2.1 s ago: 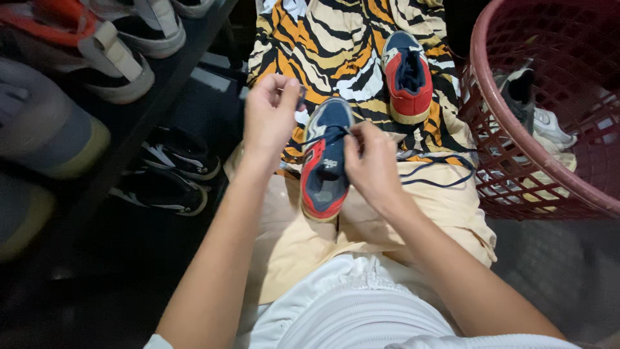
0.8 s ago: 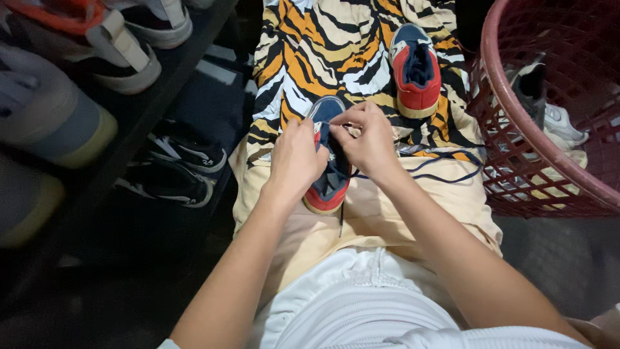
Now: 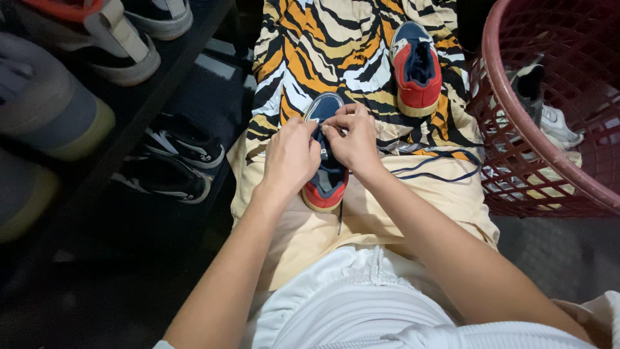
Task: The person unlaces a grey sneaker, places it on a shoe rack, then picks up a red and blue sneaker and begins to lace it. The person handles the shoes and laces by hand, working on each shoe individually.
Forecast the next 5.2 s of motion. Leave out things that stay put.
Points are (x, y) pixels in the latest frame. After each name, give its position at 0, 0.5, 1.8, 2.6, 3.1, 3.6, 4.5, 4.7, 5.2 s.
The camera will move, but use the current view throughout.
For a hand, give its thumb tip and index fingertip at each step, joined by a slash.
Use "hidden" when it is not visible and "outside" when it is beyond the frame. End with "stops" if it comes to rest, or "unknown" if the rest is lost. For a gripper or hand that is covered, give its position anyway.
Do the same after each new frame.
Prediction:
red and blue sneaker: (325, 157) (325, 157) (325, 152) (329, 155) (319, 153) (313, 155) (314, 157) (313, 157) (315, 152)
left hand: (312, 140)/(312, 129) (312, 141)/(311, 128) (311, 112)/(304, 111) (313, 119)/(308, 116) (317, 108)/(316, 105) (303, 112)/(302, 109) (298, 111)/(293, 111) (303, 111)/(298, 112) (302, 113)/(299, 108)
right hand: (325, 129)/(326, 125) (322, 132)/(324, 128) (331, 139)/(342, 115) (318, 127)/(325, 134) (322, 119)/(326, 131) (307, 118)/(318, 123) (299, 126)/(305, 113) (299, 124)/(303, 109) (320, 127)/(318, 113)

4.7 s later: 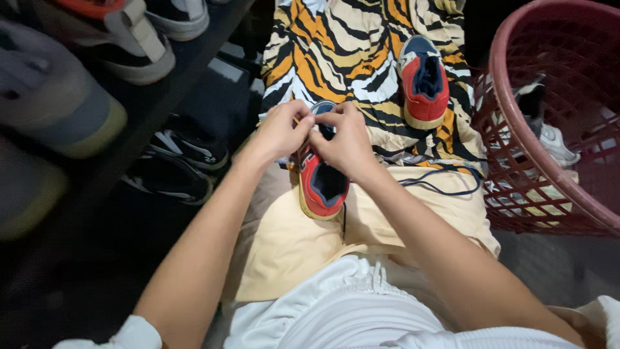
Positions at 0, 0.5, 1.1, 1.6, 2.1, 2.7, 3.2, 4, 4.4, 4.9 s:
red and blue sneaker: (322, 165) (330, 157) (331, 161) (328, 165) (317, 165) (327, 164) (348, 164) (383, 145) stops
navy shoelace: (409, 182) (421, 175) (388, 182) (377, 183) (355, 182) (406, 181) (354, 135) (375, 121) (351, 114) (347, 110)
left hand: (314, 119)/(308, 119) (314, 121)/(311, 116) (305, 116)/(300, 115) (312, 122)/(310, 119) (293, 83)/(291, 85) (301, 89)/(303, 95) (295, 94)/(291, 94) (342, 114)/(342, 111) (283, 71)/(285, 70) (332, 93)/(332, 99)
right hand: (309, 131)/(314, 117) (330, 135)/(328, 121) (324, 128)/(315, 119) (312, 134)/(319, 122) (310, 131)/(321, 122) (328, 191)/(335, 179) (362, 151)/(356, 154) (384, 143)/(380, 131) (393, 144)/(391, 133) (388, 143)/(385, 134)

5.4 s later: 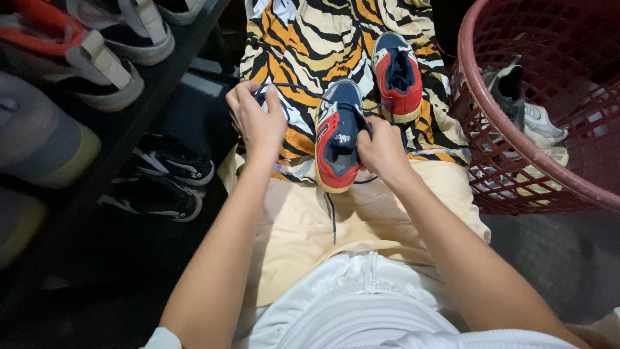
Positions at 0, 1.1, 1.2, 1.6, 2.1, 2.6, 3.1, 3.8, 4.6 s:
red and blue sneaker: (339, 137) (308, 138) (302, 146) (294, 163) stops
navy shoelace: (310, 93) (320, 114) (316, 117) (326, 113) (356, 25) (336, 97) (347, 100) (345, 105) (356, 79)
left hand: (265, 87)/(255, 88) (307, 108)/(269, 70) (302, 109)/(262, 70) (316, 98)/(299, 76) (348, 40)/outside (345, 124)/(337, 101) (341, 97)/(345, 106) (343, 124)/(345, 122) (297, 21)/outside
right hand: (365, 133)/(358, 133) (330, 113)/(336, 106) (324, 116)/(323, 115) (323, 122)/(324, 113) (380, 0)/outside (344, 94)/(337, 107) (363, 66)/(357, 72) (353, 73)/(335, 85) (396, 59)/(386, 66)

